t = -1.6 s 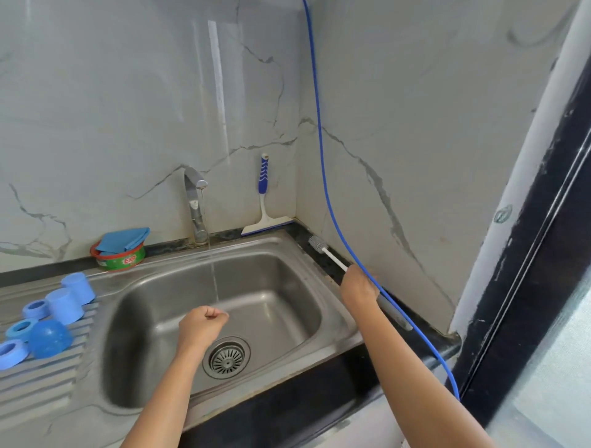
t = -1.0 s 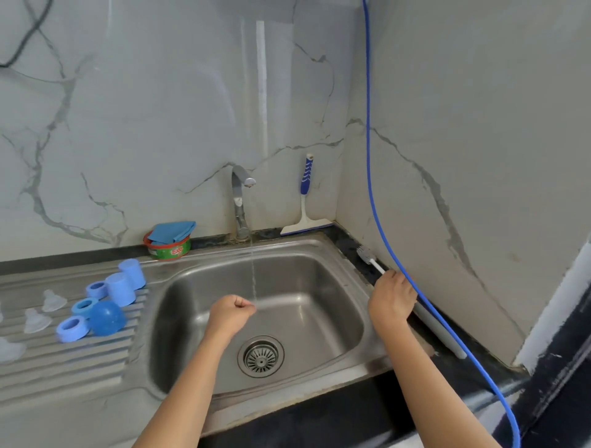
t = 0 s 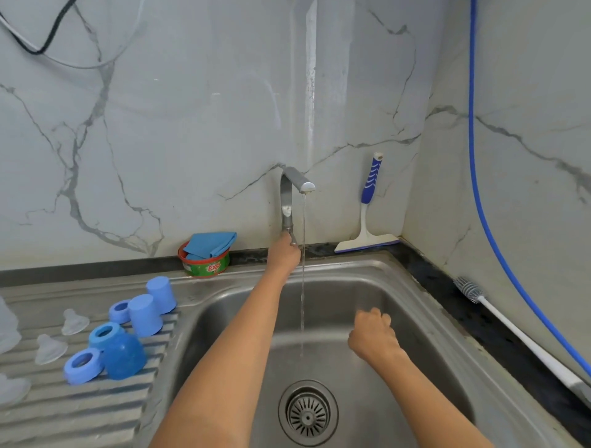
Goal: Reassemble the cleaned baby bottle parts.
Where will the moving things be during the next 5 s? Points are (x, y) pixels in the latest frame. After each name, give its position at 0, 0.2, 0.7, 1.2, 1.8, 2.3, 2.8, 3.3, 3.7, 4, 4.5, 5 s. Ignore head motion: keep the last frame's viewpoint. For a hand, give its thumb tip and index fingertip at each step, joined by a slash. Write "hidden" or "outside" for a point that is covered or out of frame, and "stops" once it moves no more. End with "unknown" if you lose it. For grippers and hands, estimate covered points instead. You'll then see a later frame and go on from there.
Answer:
periwinkle blue bottle ring: (84, 365) (84, 365) (84, 365) (84, 365) (84, 365) (61, 376) (213, 284) (279, 351) (226, 344) (215, 347) (213, 347) (180, 342)
clear silicone nipple: (11, 390) (11, 390) (11, 390) (11, 390) (11, 390) outside (147, 311) (231, 344) (213, 344) hidden hidden hidden
left hand: (292, 245)/(292, 236) (293, 245)/(290, 233) (239, 301)/(235, 295) outside (3, 388)/outside outside (158, 319)/(150, 313) (227, 352)/(215, 329) (224, 346)/(214, 331) (212, 351)/(216, 334) (208, 357)/(203, 334) (173, 349)/(179, 333)
right hand: (359, 330)/(361, 319) (356, 329)/(356, 320) (315, 331)/(317, 334) (120, 359)/(123, 348) (69, 363)/(78, 344) (53, 373)/(71, 351) (204, 276)/(200, 277) (273, 352)/(269, 346) (222, 361)/(224, 333) (209, 360)/(224, 340) (217, 361)/(215, 351) (195, 337)/(185, 339)

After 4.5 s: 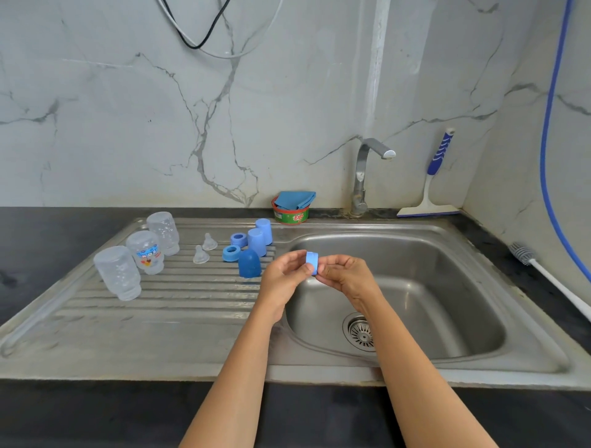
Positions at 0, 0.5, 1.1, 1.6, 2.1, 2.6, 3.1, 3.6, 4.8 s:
periwinkle blue bottle ring: (312, 263) (292, 256) (244, 251) (225, 256) (211, 258) (208, 279) (213, 282) (212, 277) (208, 273)
clear silicone nipple: hidden hidden (252, 248) (233, 250) (217, 248) (212, 270) hidden hidden hidden
left hand: (313, 266)/(308, 252) (292, 257)/(292, 250) (240, 247)/(249, 245) (218, 250)/(228, 248) (206, 256)/(219, 251) (202, 276)/(208, 272) (205, 275)/(209, 272) (203, 269)/(206, 265) (201, 264)/(217, 266)
right hand: (317, 270)/(315, 264) (305, 252)/(300, 251) (263, 242)/(255, 245) (243, 242)/(236, 249) (218, 261)/(220, 247) (215, 278)/(217, 271) (217, 270)/(221, 270) (216, 265)/(216, 266) (220, 257)/(214, 263)

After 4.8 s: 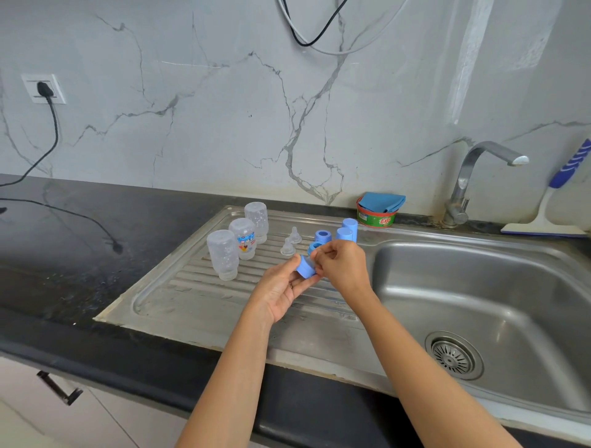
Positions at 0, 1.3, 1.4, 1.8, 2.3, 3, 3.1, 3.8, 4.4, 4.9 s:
periwinkle blue bottle ring: (306, 267) (311, 290) stops
turquoise bottle ring: (314, 248) (314, 248) (314, 248) (310, 247) (308, 225) (490, 287) (500, 305) (434, 265) (387, 273) (381, 270)
clear silicone nipple: (288, 248) (288, 248) (288, 248) (289, 244) (285, 228) (422, 275) (437, 267) (417, 262) (393, 269) hidden
left hand: (300, 257)/(315, 261) (285, 254)/(276, 245) (290, 249)/(282, 244) (293, 248)/(284, 253) (291, 233)/(290, 236) (421, 261)/(421, 259) (431, 272)/(424, 260) (429, 273)/(416, 252) (381, 273)/(376, 256) (383, 267)/(384, 259)
right hand: (319, 253)/(314, 257) (330, 244)/(316, 240) (330, 236)/(319, 231) (317, 238)/(313, 237) (303, 233)/(309, 220) (467, 272)/(468, 277) (487, 310)/(486, 301) (428, 284)/(429, 259) (394, 281)/(393, 266) (388, 268)/(389, 264)

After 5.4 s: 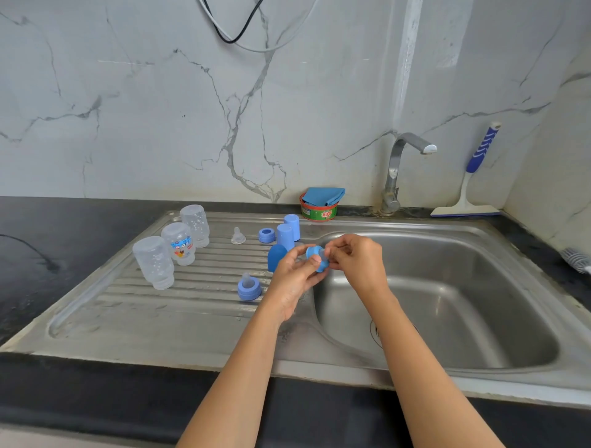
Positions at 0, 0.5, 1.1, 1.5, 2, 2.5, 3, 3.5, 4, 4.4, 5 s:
turquoise bottle ring: (317, 258) (316, 257) (318, 258) (266, 240) (242, 260) (251, 263) stops
clear silicone nipple: hidden hidden hidden (276, 236) (241, 252) (250, 256) stops
periwinkle blue bottle ring: (266, 236) (266, 236) (266, 236) (266, 236) (266, 236) (266, 236) (266, 236) (256, 223) (327, 158) (407, 291) (357, 248)
clear silicone nipple: (238, 236) (238, 236) (238, 236) (238, 236) (238, 236) (236, 236) (239, 238) (239, 222) (287, 177) (361, 258) (345, 246)
left hand: (320, 255)/(318, 248) (315, 248)/(316, 248) (318, 250)/(319, 250) (234, 232)/(236, 228) (216, 250)/(215, 241) (236, 242)/(227, 231) (236, 229)/(233, 234) (238, 216)/(238, 220) (290, 177)/(286, 170) (355, 256)/(354, 244) (355, 253)/(344, 241)
right hand: (330, 251)/(328, 251) (329, 246)/(326, 247) (326, 242)/(325, 244) (277, 230)/(276, 226) (244, 249)/(237, 248) (250, 251)/(249, 247) (262, 219)/(255, 217) (258, 223)/(255, 215) (324, 160)/(316, 151) (407, 298)/(401, 295) (357, 265)/(361, 244)

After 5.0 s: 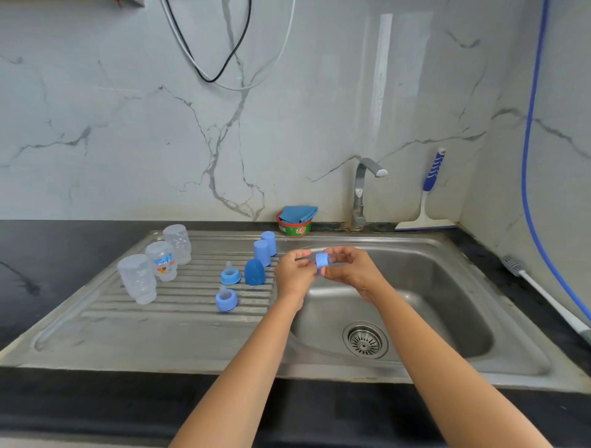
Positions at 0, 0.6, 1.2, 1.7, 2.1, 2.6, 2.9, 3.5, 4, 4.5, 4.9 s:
periwinkle blue bottle ring: (321, 260) (283, 272) (281, 279) (277, 274) (273, 274) (262, 272) (247, 262) (211, 244) (235, 252) stops
clear silicone nipple: (312, 259) (291, 269) (287, 269) (284, 269) (280, 268) (263, 261) (252, 256) (219, 238) (234, 245) stops
left hand: (320, 264)/(311, 254) (284, 270)/(278, 262) (282, 274)/(286, 273) (274, 269)/(283, 268) (270, 268)/(280, 267) (264, 266)/(271, 264) (250, 258)/(253, 255) (207, 237)/(220, 239) (207, 270)/(206, 266) (200, 273)/(199, 267) (160, 265)/(135, 246)
right hand: (321, 275)/(325, 256) (292, 275)/(293, 269) (296, 270)/(292, 272) (295, 268)/(289, 269) (289, 266)/(283, 268) (270, 264)/(269, 262) (249, 257)/(251, 254) (214, 248)/(213, 236) (234, 249)/(235, 244) (235, 247)/(234, 241) (213, 279)/(217, 270)

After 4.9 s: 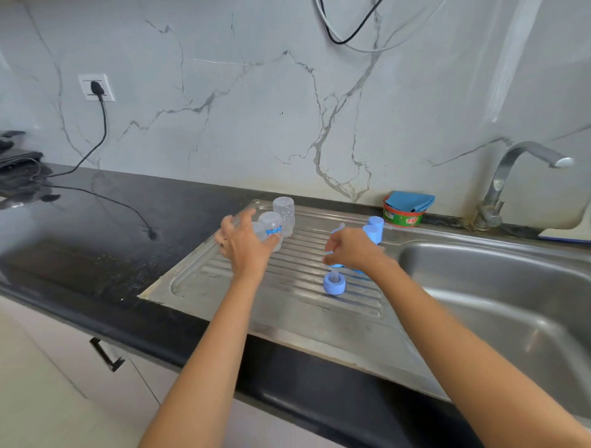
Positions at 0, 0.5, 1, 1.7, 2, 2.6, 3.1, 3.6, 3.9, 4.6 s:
periwinkle blue bottle ring: (334, 285) (332, 283) (392, 305) (382, 320) (365, 283) (351, 278) (351, 276) (353, 278) (353, 279) (363, 277)
clear silicone nipple: (334, 275) hidden hidden hidden hidden (360, 278) (360, 273) (363, 273) (362, 273) (373, 275)
plain clear baby bottle: (255, 236) (263, 241) (336, 242) (331, 255) (325, 257) (329, 255) (326, 256) (328, 254) (327, 254) (338, 251)
left hand: (276, 237)/(255, 214) (268, 231)/(250, 216) (334, 227)/(331, 239) (326, 241)/(323, 250) (309, 239)/(336, 258) (354, 272)/(355, 268) (351, 268)/(348, 264) (354, 270)/(346, 262) (353, 270)/(345, 262) (363, 265)/(356, 259)
right hand: (324, 260)/(327, 251) (330, 288)/(330, 275) (387, 304)/(391, 297) (375, 326)/(384, 310) (362, 289)/(376, 282) (355, 288)/(360, 278) (363, 271)/(364, 270) (373, 269)/(367, 269) (377, 270)/(368, 272) (370, 276)/(372, 269)

